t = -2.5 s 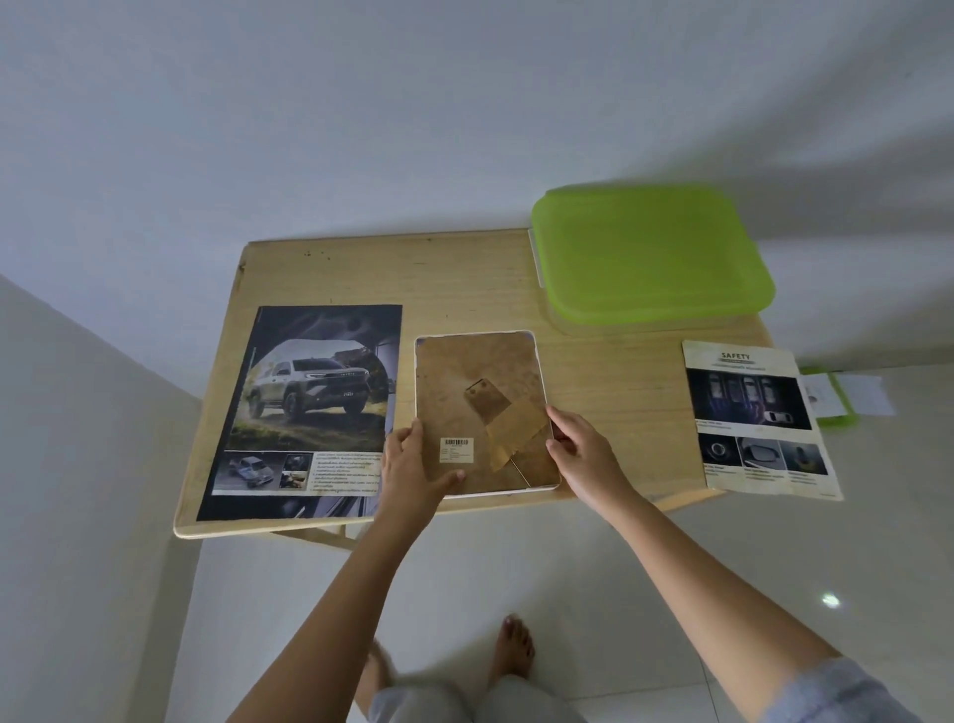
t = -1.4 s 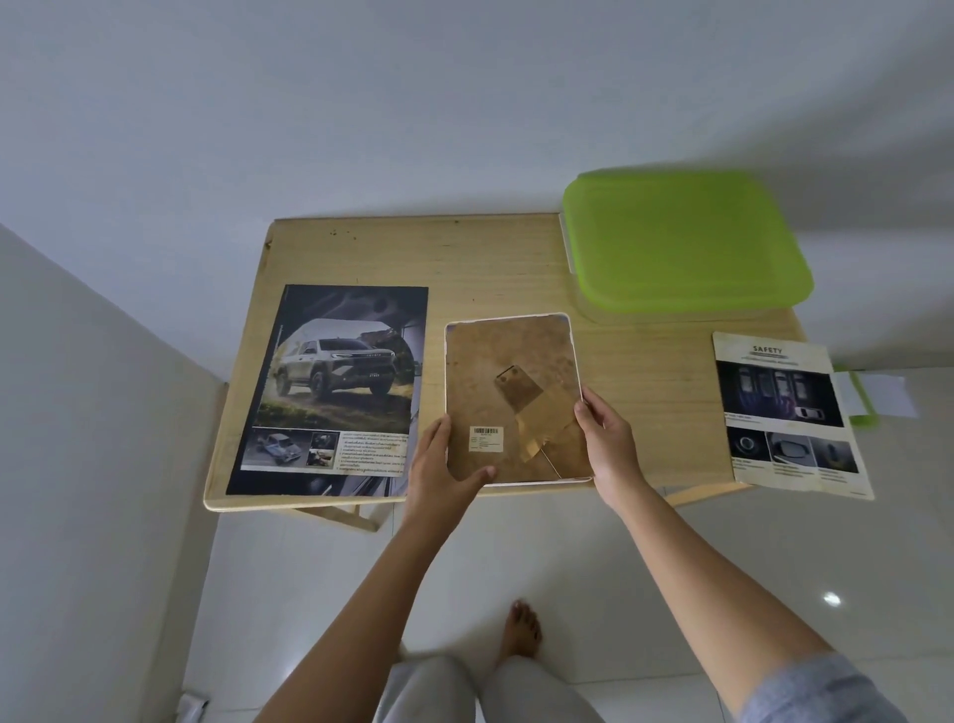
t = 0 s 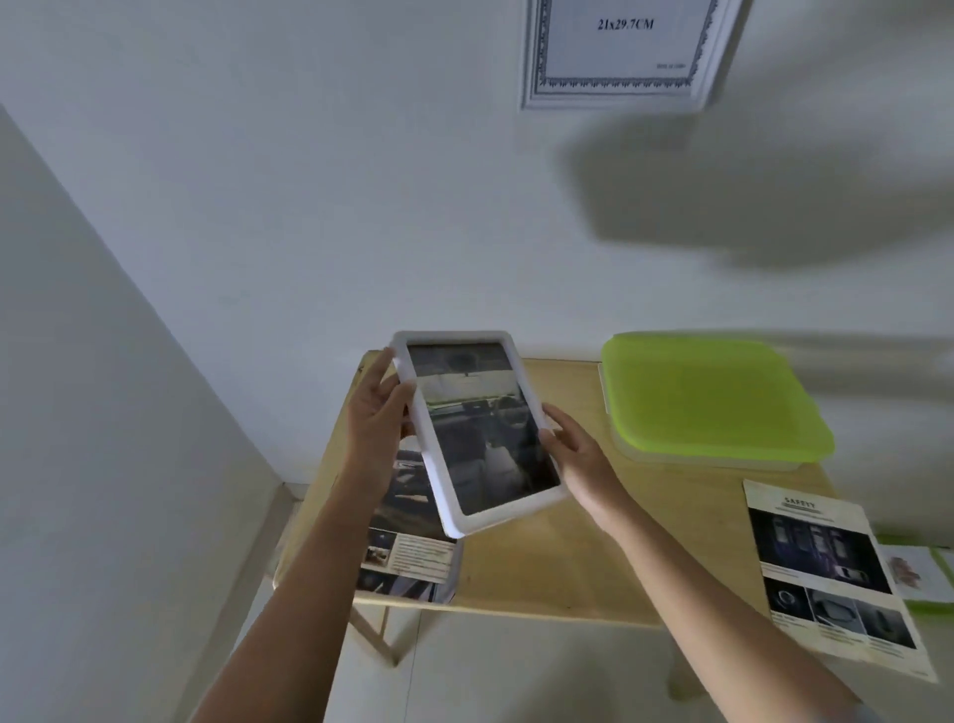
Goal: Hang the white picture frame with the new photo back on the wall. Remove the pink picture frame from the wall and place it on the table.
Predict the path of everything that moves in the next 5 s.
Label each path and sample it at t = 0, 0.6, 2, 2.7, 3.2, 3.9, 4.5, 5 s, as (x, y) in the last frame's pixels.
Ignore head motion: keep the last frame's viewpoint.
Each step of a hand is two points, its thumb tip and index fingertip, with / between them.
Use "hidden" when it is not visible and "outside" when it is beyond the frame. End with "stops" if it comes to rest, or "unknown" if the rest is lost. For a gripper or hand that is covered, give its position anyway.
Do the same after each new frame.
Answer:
white rectangular picture frame: (477, 428) (383, 76) outside outside outside outside outside outside
left hand: (402, 380)/(393, 349) (219, 12)/outside outside outside outside outside outside outside
right hand: (537, 428)/(534, 404) (434, 66)/(436, 21) outside outside outside outside outside outside

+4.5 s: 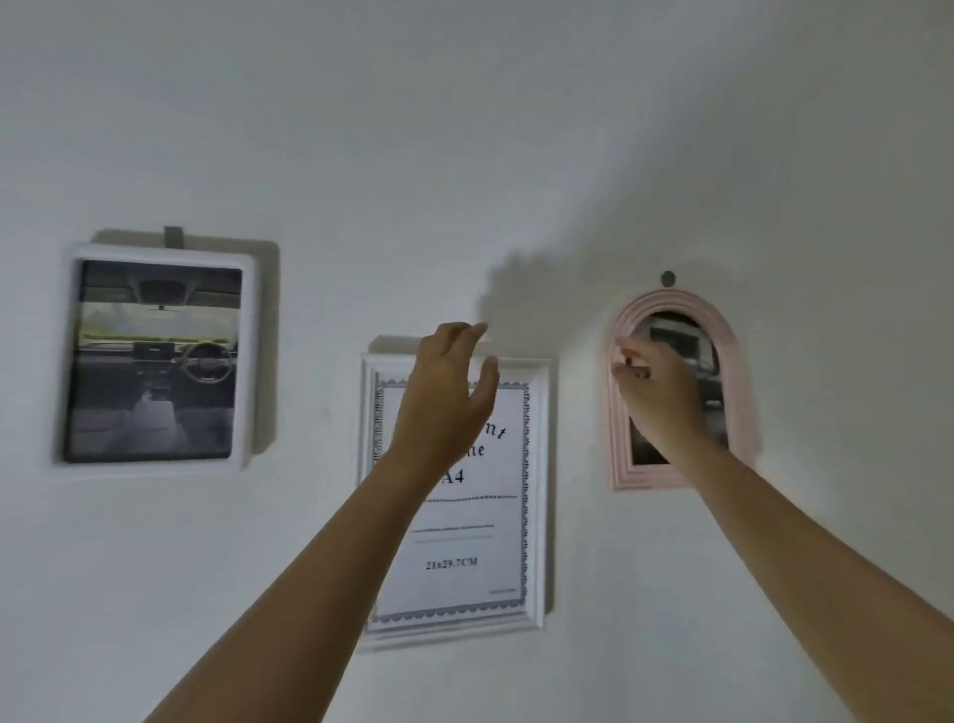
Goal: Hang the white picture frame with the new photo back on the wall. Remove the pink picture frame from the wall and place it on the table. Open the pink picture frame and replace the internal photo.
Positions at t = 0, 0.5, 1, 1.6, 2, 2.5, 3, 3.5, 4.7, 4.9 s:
pink arched picture frame: (675, 391) (660, 387) (663, 389) (667, 394) (579, 702) outside outside outside outside outside
arched blue pickup photo with stained white back: (686, 388) (655, 388) (660, 389) (667, 394) (582, 706) hidden hidden hidden hidden hidden
left hand: (499, 356)/(493, 320) (631, 426)/(600, 385) (635, 425)/(611, 379) (627, 438)/(601, 388) outside outside outside outside unknown
right hand: (621, 365)/(619, 338) (744, 426)/(748, 400) (751, 428)/(748, 401) (770, 441)/(769, 406) outside outside outside outside outside outside

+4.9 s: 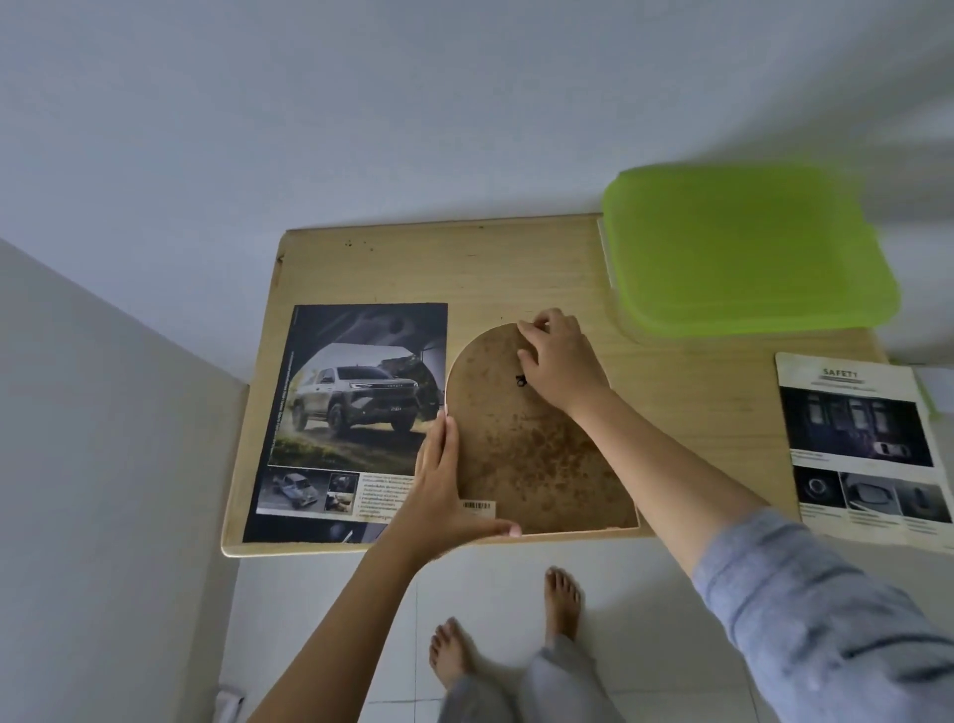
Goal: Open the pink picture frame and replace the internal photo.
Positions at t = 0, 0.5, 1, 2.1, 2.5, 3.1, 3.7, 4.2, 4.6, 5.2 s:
pink arched picture frame: (534, 432) (537, 432) (530, 428) (530, 440) (509, 449) (509, 463) (498, 460) (492, 461) (492, 458) (485, 465)
brown arched backing board: (534, 432) (532, 430) (530, 424) (557, 468) (660, 521) (691, 497) (667, 508) stops
arched blue pickup photo with stained white back: hidden hidden hidden hidden (500, 444) (500, 444) (500, 444) (500, 444) (493, 447) (472, 449)
left hand: (525, 528)/(451, 409) (523, 536)/(448, 410) (524, 536)/(444, 411) (518, 544)/(447, 421) (506, 550)/(441, 422) (480, 560)/(423, 434) (472, 562)/(412, 434) stops
right hand: (520, 346)/(521, 319) (513, 334)/(526, 321) (524, 333)/(521, 314) (624, 428)/(637, 388) (728, 473)/(738, 435) (768, 454)/(765, 434) (671, 464)/(690, 433) (591, 475)/(604, 434) (511, 498)/(563, 457) (515, 504)/(548, 454)

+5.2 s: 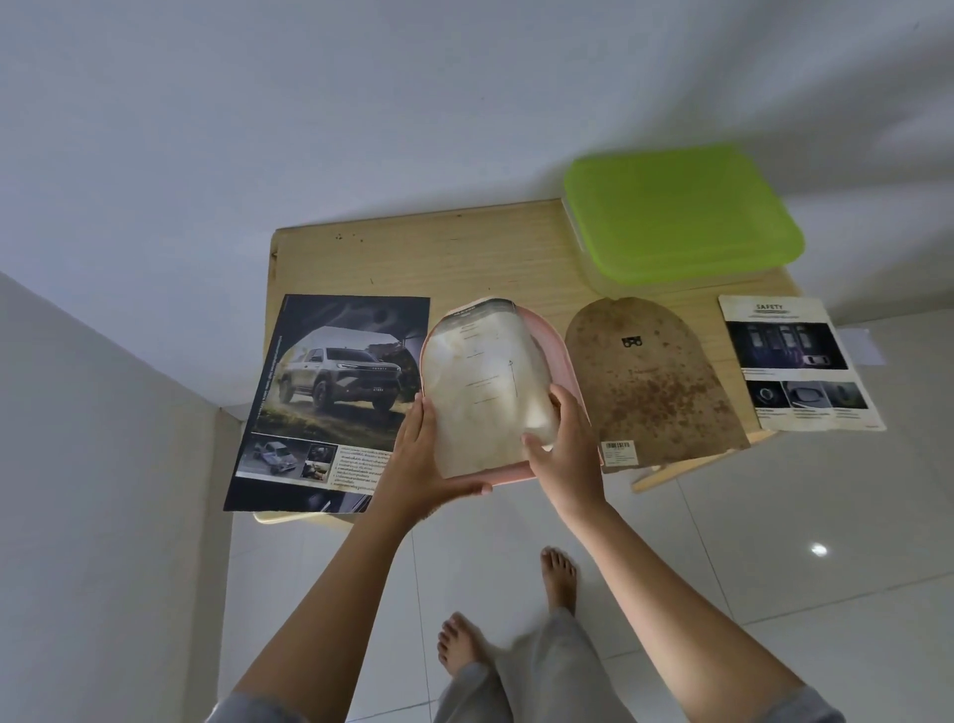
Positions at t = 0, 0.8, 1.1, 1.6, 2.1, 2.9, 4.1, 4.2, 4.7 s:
arched blue pickup photo with stained white back: (486, 388) (528, 383) (687, 378) (770, 363) (763, 362) stops
arched white pickup photo with printed back: (329, 407) (329, 407) (329, 407) (329, 407) (329, 407) (339, 419) (385, 371) (403, 371) (499, 380)
left hand: (498, 484)/(426, 387) (501, 486)/(434, 384) (499, 487)/(435, 382) (506, 486)/(440, 395) (499, 484)/(432, 400) (365, 421)/(332, 395) (350, 369)/(358, 351) (373, 369)/(381, 353) (497, 410)/(492, 389)
right hand: (528, 432)/(551, 386) (572, 409)/(604, 373) (724, 426)/(765, 410) (814, 400)/(862, 410) (788, 416)/(827, 413) (501, 422)/(508, 391) (390, 286)/(409, 274) (390, 272)/(420, 265) (531, 326)/(521, 307)

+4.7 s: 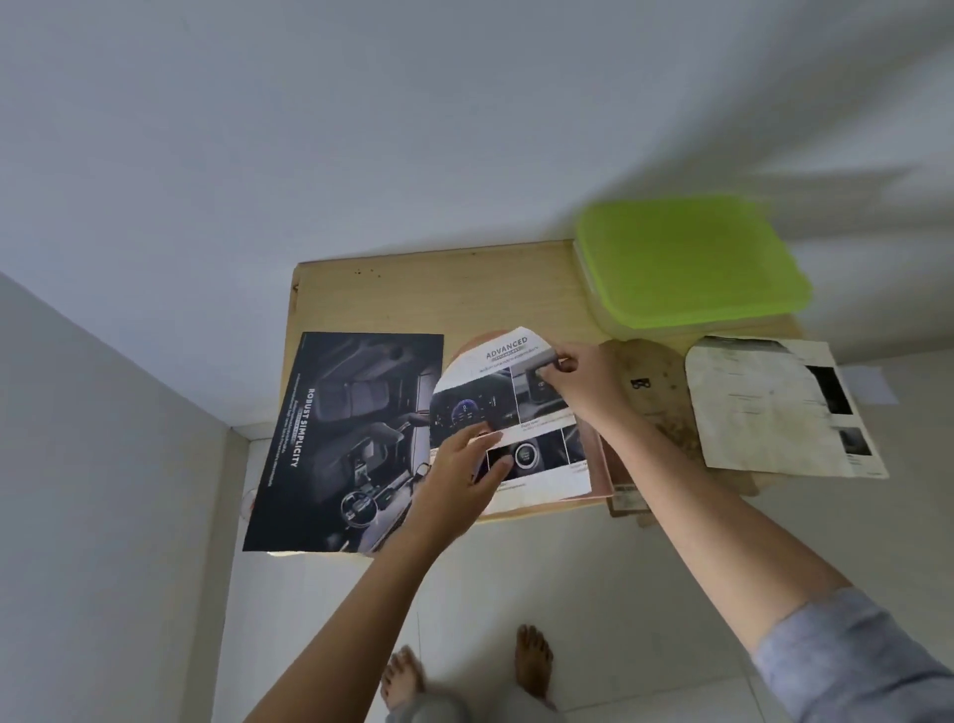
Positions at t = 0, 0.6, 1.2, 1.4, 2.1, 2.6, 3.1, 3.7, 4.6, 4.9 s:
pink arched picture frame: (522, 417) (522, 417) (506, 411) (507, 410) (505, 415) (497, 424) (495, 427) (489, 419) (500, 416) (499, 414)
brown arched backing board: (663, 402) (663, 402) (663, 402) (663, 402) (650, 432) (669, 487) (713, 517) (543, 445) (511, 441) (522, 435)
arched white pickup photo with printed back: (510, 420) (514, 420) (497, 417) (499, 414) (500, 417) (497, 424) (497, 425) (451, 406) (432, 414) (433, 412)
left hand: (508, 452)/(503, 430) (522, 452)/(500, 409) (458, 452)/(423, 415) (502, 459)/(472, 417) (475, 477)/(422, 431) (471, 481)/(423, 431) (469, 483)/(425, 431) (468, 485)/(422, 432) (461, 477)/(421, 430) (451, 474)/(422, 430)
right hand: (542, 370)/(533, 351) (553, 433)/(559, 393) (562, 437)/(575, 398) (613, 468)/(620, 436) (647, 503)/(707, 499) (647, 567)/(709, 564) (698, 615)/(777, 613) (555, 525)/(611, 503) (558, 463)/(598, 429) (559, 461)/(603, 437)

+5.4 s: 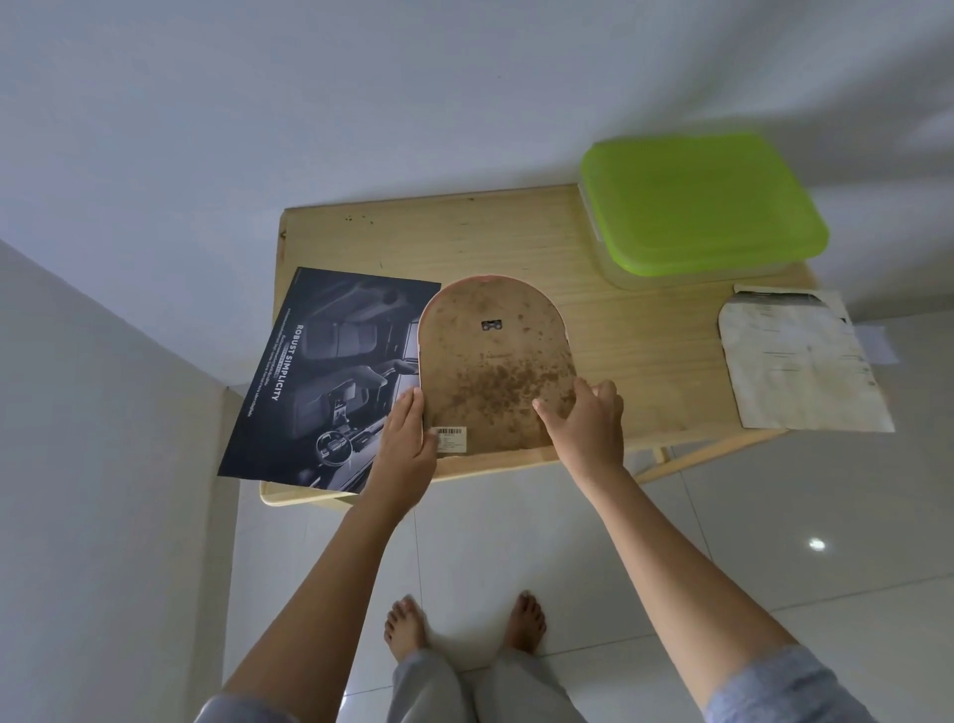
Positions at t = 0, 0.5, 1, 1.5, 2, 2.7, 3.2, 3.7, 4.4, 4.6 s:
pink arched picture frame: (496, 367) (498, 363) (497, 359) (498, 358) (500, 356) (503, 349) (503, 349) (504, 351) (497, 354) (502, 321)
brown arched backing board: (496, 368) (498, 365) (497, 360) (498, 358) (500, 355) (504, 348) (504, 348) (504, 350) (497, 353) (502, 321)
left hand: (434, 421)/(417, 383) (455, 423)/(422, 385) (450, 417)/(422, 384) (450, 418)/(418, 380) (480, 413)/(428, 374) (482, 405)/(426, 365) (475, 388)/(432, 352) (492, 359)/(453, 301) (478, 346)/(420, 313) (480, 316)/(426, 288)
right hand: (539, 396)/(576, 384) (524, 416)/(552, 369) (487, 420)/(491, 376) (513, 418)/(515, 372) (561, 402)/(580, 356) (542, 409)/(575, 363) (534, 391)/(571, 321) (492, 372)/(515, 294) (552, 341)/(558, 320) (567, 302)/(574, 275)

